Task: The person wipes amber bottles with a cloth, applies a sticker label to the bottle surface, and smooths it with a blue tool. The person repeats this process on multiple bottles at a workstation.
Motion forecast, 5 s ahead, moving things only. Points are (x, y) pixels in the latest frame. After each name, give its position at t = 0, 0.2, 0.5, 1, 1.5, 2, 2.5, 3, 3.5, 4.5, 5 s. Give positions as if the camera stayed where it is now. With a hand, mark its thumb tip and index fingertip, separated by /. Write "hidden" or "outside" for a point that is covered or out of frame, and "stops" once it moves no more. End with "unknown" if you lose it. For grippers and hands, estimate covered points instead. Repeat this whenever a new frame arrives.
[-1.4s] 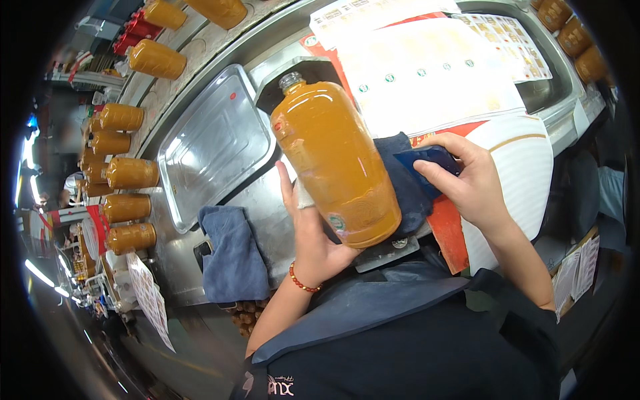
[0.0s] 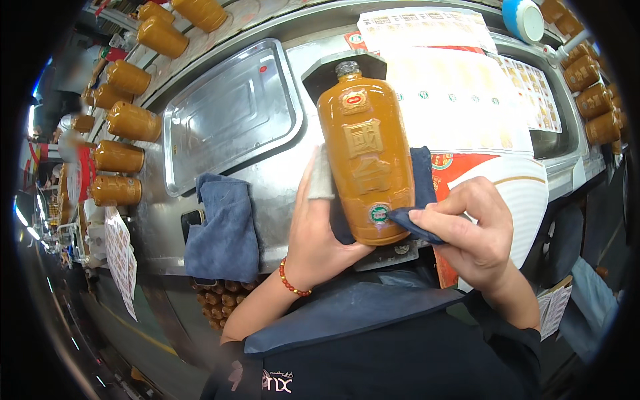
amber bottle with gold character labels: (367, 158) (371, 156) (377, 155) (375, 157) (378, 154) (380, 154) (374, 156) (376, 156) (377, 154) stops
blue smoothing scraper: (414, 224) (419, 226) (407, 223) (415, 217) (419, 222) (418, 228) (411, 222) (402, 237) (404, 236) (399, 234) (393, 267)
left hand: (379, 232)/(334, 152) (384, 234)/(340, 155) (382, 232)/(353, 185) (386, 232)/(337, 148) (384, 231)/(356, 204) (396, 224)/(342, 145) (395, 230)/(333, 147) (392, 230)/(335, 150) (396, 227)/(344, 149) (385, 226)/(363, 176) (383, 219)/(367, 170)
right hand: (436, 219)/(427, 202) (439, 222)/(427, 203) (431, 235)/(409, 216) (432, 236)/(407, 217) (445, 219)/(422, 201) (440, 234)/(410, 211) (435, 229)/(408, 213) (433, 225)/(406, 214) (435, 234)/(406, 213) (427, 251)/(389, 234) (423, 277)/(388, 256)

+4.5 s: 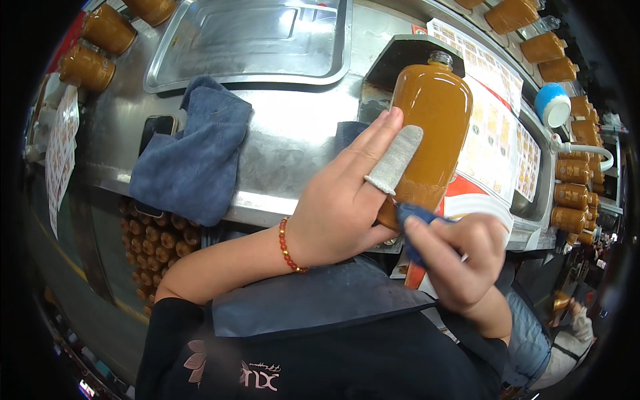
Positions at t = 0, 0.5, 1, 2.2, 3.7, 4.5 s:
amber bottle with gold character labels: (428, 142) (430, 142) (426, 143) (428, 142) (413, 142) (402, 140)
blue smoothing scraper: (417, 226) (399, 257) (426, 261) (419, 255) (439, 225) (456, 189)
left hand: (395, 213)/(402, 157) (396, 206)/(412, 153) (404, 217)/(425, 140) (412, 216)/(412, 142) (413, 166)/(404, 113) (388, 140)/(383, 126)
right hand: (431, 251)/(416, 224) (421, 274)/(405, 244) (429, 265)/(430, 238) (418, 258)/(420, 233) (440, 234)/(455, 214) (445, 193)/(453, 184)

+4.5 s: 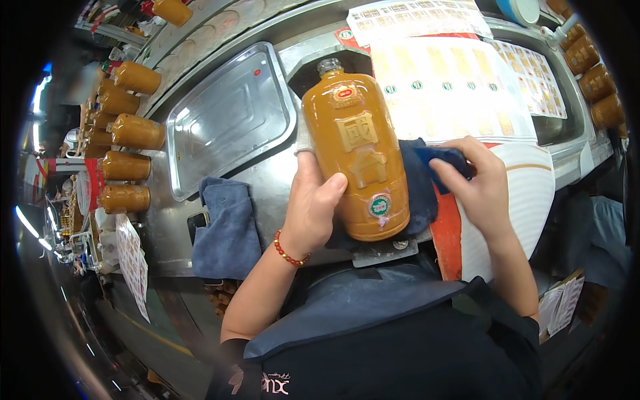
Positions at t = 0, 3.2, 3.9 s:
amber bottle with gold character labels: (356, 153) (333, 357) hidden
blue smoothing scraper: (444, 164) (209, 131) outside
left hand: (333, 166)/(340, 149) (329, 362)/(334, 363) (252, 371)/(251, 362)
right hand: (433, 175)/(439, 161) (177, 149)/(169, 100) unknown

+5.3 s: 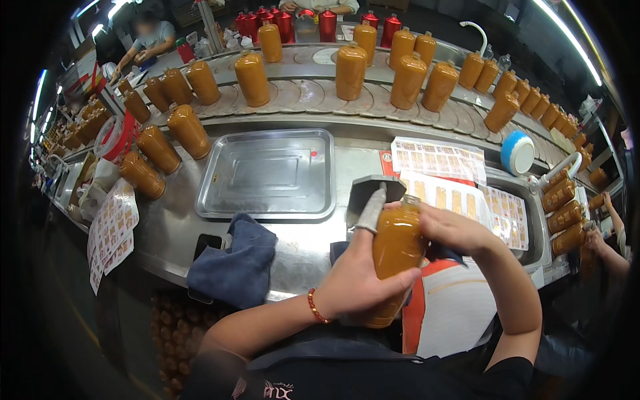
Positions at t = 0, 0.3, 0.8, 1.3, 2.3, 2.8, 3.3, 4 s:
blue smoothing scraper: (445, 253) (427, 171) (399, 98) (421, 99) (417, 300) (407, 297) (507, 312) (504, 303)
amber bottle: (394, 262) (450, 162) (376, 82) (400, 86) (452, 102) hidden hidden hidden
plain amber bottle: (252, 79) (252, 79) (303, 76) (323, 75) (373, 256) (370, 243) stops
left hand: (415, 274)/(379, 200) (462, 213)/(415, 74) (322, 78)/(288, 69) (334, 68)/(321, 57) (359, 237)/(364, 236) (351, 223)/(356, 208) (384, 280)/(355, 209) (361, 290)/(363, 225)
right hand: (412, 226)/(395, 217) (456, 191)/(445, 111) (370, 73)/(390, 55) (399, 75)/(422, 56) (384, 269)/(381, 246) (382, 259)/(380, 233) (506, 281)/(505, 279) (503, 277)/(505, 277)

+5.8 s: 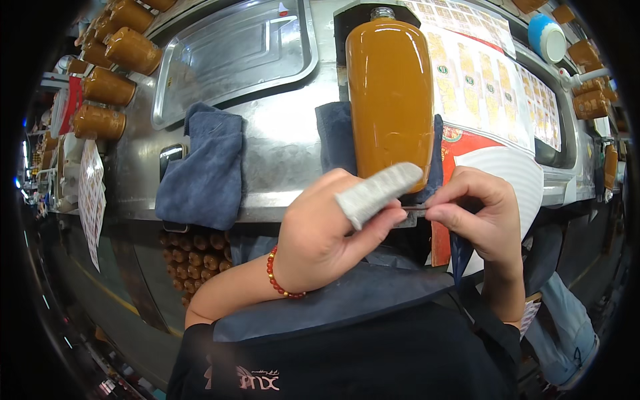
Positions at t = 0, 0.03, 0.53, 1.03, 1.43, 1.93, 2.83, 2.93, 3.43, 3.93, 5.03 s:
blue smoothing scraper: (460, 252) (460, 250) (457, 237) (458, 234) (457, 234) (456, 230) (459, 225) (460, 225) (459, 235) stops
thin gold sticker strip: (414, 207) (412, 204) (408, 189) (408, 188) (408, 188) (399, 189) (405, 191) (409, 191) (403, 195) (399, 195) (411, 194)
left hand: (388, 218)/(400, 179) (381, 212)/(389, 172) (383, 195)/(381, 136) (384, 194)/(376, 129) (381, 194)/(374, 129) (392, 214)/(366, 157) (367, 211)/(353, 154) (383, 200)/(359, 128) (402, 182)/(386, 97) (393, 190)/(361, 97) (416, 183)/(419, 127)
right hand: (425, 222)/(428, 203) (426, 214)/(430, 201) (425, 188)/(436, 190) (427, 188)/(438, 189) (426, 186)/(436, 188) (424, 184)/(434, 186) (430, 186)/(439, 187) (430, 185)/(438, 186) (425, 192)/(439, 193) stops

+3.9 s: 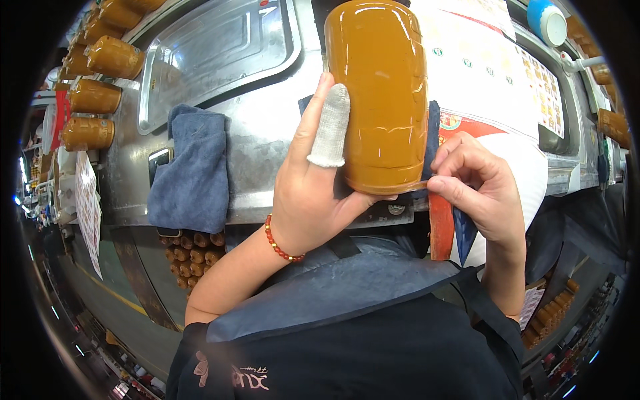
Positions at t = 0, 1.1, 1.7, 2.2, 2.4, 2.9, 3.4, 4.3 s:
thin gold sticker strip: (394, 189) (408, 187) (393, 188) (400, 188) (409, 187) (393, 189) (387, 189) (396, 191)
left hand: (387, 186)/(343, 87) (411, 178)/(411, 117) (397, 192)/(361, 95) (368, 217)/(372, 189) (367, 206)/(381, 188) (406, 191)/(391, 100) (387, 194)/(349, 101) (401, 190)/(380, 106)
right hand: (428, 185)/(442, 187) (426, 186)/(438, 186) (426, 186)/(435, 185) (420, 180)/(429, 181) (420, 180)/(428, 181) (421, 182)/(434, 181) (418, 184)/(430, 182) (425, 190)/(434, 187)

